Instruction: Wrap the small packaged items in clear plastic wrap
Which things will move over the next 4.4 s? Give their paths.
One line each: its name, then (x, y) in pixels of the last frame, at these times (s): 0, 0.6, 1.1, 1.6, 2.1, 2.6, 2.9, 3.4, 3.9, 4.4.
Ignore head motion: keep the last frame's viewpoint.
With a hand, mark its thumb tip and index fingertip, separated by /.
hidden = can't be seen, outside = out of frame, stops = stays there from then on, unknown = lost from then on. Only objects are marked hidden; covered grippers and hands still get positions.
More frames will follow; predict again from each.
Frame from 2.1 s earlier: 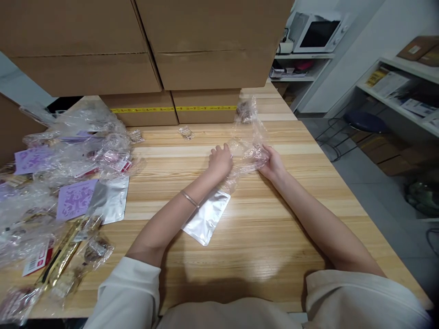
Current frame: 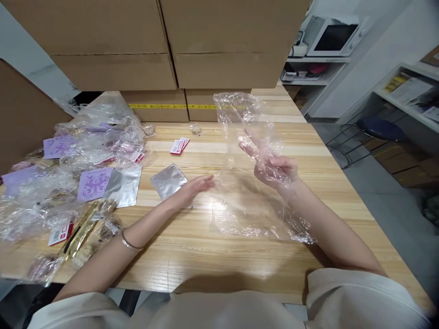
clear plastic wrap sheet: (254, 174) (230, 187) (230, 190) (230, 192) (230, 190) (231, 170) (228, 169) (231, 170) (234, 168) (233, 165)
red and white packet: (180, 146) (180, 146) (181, 142) (212, 154) (234, 192) (234, 190) (234, 190) (234, 193) (234, 192) (238, 184)
left hand: (206, 181)/(215, 178) (206, 182)/(199, 183) (182, 147)/(175, 139) (213, 163)/(210, 148) (233, 197)/(235, 182) (228, 223)/(230, 190) (207, 170)/(210, 160) (232, 201)/(235, 187) (227, 201)/(232, 186) (217, 180)/(221, 181)
right hand: (265, 162)/(245, 133) (250, 154)/(269, 134) (225, 191)/(221, 170) (244, 169)/(240, 153) (253, 238)/(241, 216) (252, 181)/(248, 177) (245, 174)/(250, 162) (238, 203)/(235, 181) (240, 199)/(239, 189) (248, 179)/(245, 178)

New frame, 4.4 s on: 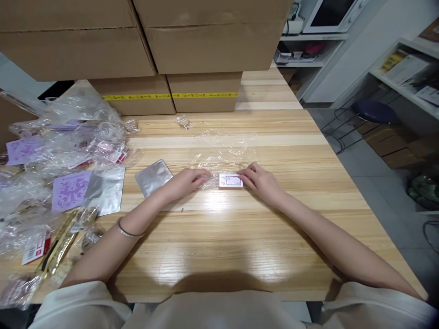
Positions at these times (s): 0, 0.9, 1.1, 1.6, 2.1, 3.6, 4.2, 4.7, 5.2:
clear plastic wrap sheet: (225, 161) (223, 163) (220, 159) (225, 167) (226, 166) (232, 167) (231, 166) (229, 169) (225, 161)
red and white packet: (230, 181) (228, 177) (229, 174) (228, 178) (228, 173) (232, 167) (230, 167) (229, 169) (224, 161)
left hand: (208, 178)/(213, 178) (229, 177)/(237, 169) (223, 173)/(228, 166) (224, 172)/(221, 174) (224, 183)/(225, 165) (222, 171)/(231, 159) (227, 177)/(232, 168) (226, 177)/(231, 158) (219, 162)/(224, 154)
right hand: (241, 175)/(238, 174) (236, 177)/(232, 168) (237, 174)/(234, 166) (238, 173)/(235, 171) (233, 182)/(230, 170) (239, 180)/(234, 160) (242, 169)/(243, 159) (232, 188)/(221, 171) (233, 164)/(231, 156)

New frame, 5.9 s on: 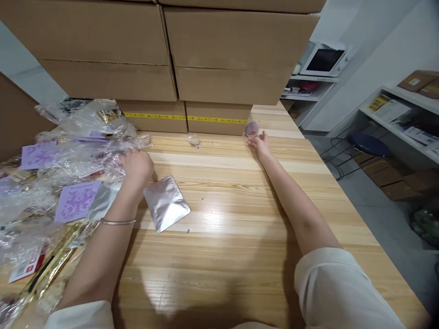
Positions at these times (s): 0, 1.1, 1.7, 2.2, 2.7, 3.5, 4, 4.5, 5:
clear plastic wrap sheet: (127, 154) (210, 209) (254, 230) (249, 212) (250, 216) (247, 211) stops
small pink packaged item: hidden hidden hidden hidden (157, 197) hidden hidden (173, 185) (179, 183)
left hand: (148, 158)/(147, 156) (223, 183)/(211, 177) (201, 156)/(192, 148) (211, 177)/(216, 162) (207, 195)/(211, 186) (183, 189)/(178, 184) (166, 185)/(163, 180) (164, 190)/(162, 185) (188, 193)/(188, 180)
right hand: (251, 138)/(260, 128) (244, 223)/(241, 160) (271, 170)/(282, 172) (266, 160)/(266, 155) (229, 189)/(239, 171) (228, 190)/(237, 172) stops

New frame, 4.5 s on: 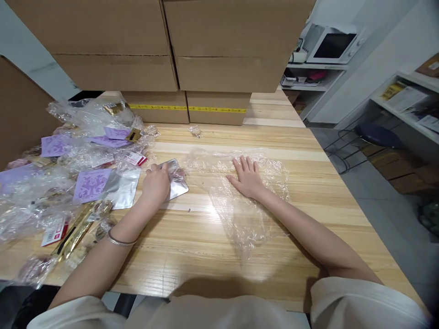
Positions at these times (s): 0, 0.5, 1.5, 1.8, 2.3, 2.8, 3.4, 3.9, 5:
clear plastic wrap sheet: (244, 196) (243, 196) (245, 197) (245, 198) (237, 202) (233, 200) (229, 180) (227, 178) (231, 188)
small pink packaged item: (175, 171) (180, 169) (242, 180) (239, 179) (233, 182) (223, 186) (223, 186) (223, 186) (220, 200)
small dark purple packaged item: hidden hidden (251, 189) (247, 187) (243, 183) (242, 192) (242, 192) (242, 192) (241, 199)
left hand: (166, 175)/(165, 171) (188, 178)/(189, 167) (235, 200)/(246, 189) (217, 223)/(229, 221) (198, 218)/(201, 222) (197, 212)/(197, 215) (197, 192)/(197, 185) (195, 184)/(197, 194) (211, 217)/(216, 190)
right hand: (226, 175)/(233, 159) (226, 175)/(233, 159) (250, 203)/(245, 179) (248, 210)/(242, 185) (236, 189)/(230, 173) (240, 253)/(229, 210) (271, 189)/(269, 189) (270, 200)/(266, 200) (246, 216)/(240, 190)

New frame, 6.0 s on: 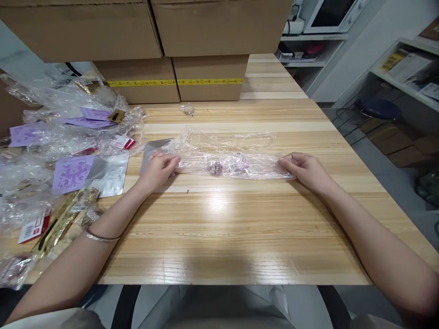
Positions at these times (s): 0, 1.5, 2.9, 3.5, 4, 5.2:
clear plastic wrap sheet: (228, 159) (240, 165) (244, 167) (252, 170) (245, 161) (232, 168)
small pink packaged item: (216, 167) (231, 169) hidden (242, 171) (236, 167) (231, 167)
small dark purple packaged item: (237, 164) (251, 170) hidden (251, 173) (245, 168) hidden
left hand: (180, 158)/(173, 172) (198, 180)/(201, 167) (222, 192)/(220, 167) (239, 186)/(239, 167) (228, 158)/(224, 144) (215, 182)/(232, 170)
right hand: (279, 159)/(286, 169) (272, 174)/(269, 153) (226, 191)/(216, 176) (263, 174)/(265, 185) (262, 160)/(254, 165) (249, 186)/(233, 170)

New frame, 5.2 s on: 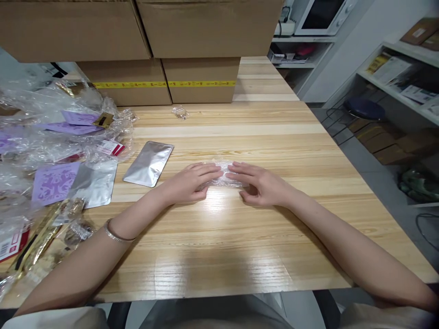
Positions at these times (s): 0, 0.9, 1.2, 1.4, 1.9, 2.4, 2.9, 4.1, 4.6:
silver foil pouch: (149, 164) (157, 151) (178, 161) (171, 164) stops
clear plastic wrap sheet: (225, 174) (242, 94) (243, 91) (243, 91) (243, 91) (243, 91) (243, 91) hidden hidden
small pink packaged item: (224, 174) (242, 93) (241, 90) (241, 90) (241, 90) (241, 90) hidden hidden hidden
clear plastic wrap sheet: hidden hidden hidden (112, 129) (130, 131) (209, 166) (263, 168) (251, 167) (246, 172)
red and white packet: (113, 148) (113, 148) (113, 148) (115, 146) (122, 138) (197, 147) (186, 139) stops
red and white packet: hidden hidden hidden hidden hidden (206, 162) (218, 166) (219, 168) (214, 160)
left hand: (208, 188)/(225, 175) (174, 158)/(155, 148) (179, 152)/(166, 152) (136, 138)/(112, 123) (157, 133)/(162, 134) (185, 131)/(195, 135) (239, 201)/(238, 174) (219, 179)/(218, 154) (214, 168)/(206, 147)
right hand: (242, 192)/(226, 176) (241, 92)/(242, 93) (244, 114)/(252, 99) (237, 151)/(237, 137) (236, 161)/(234, 147) (228, 184)/(224, 182) (275, 123)/(259, 146) unknown

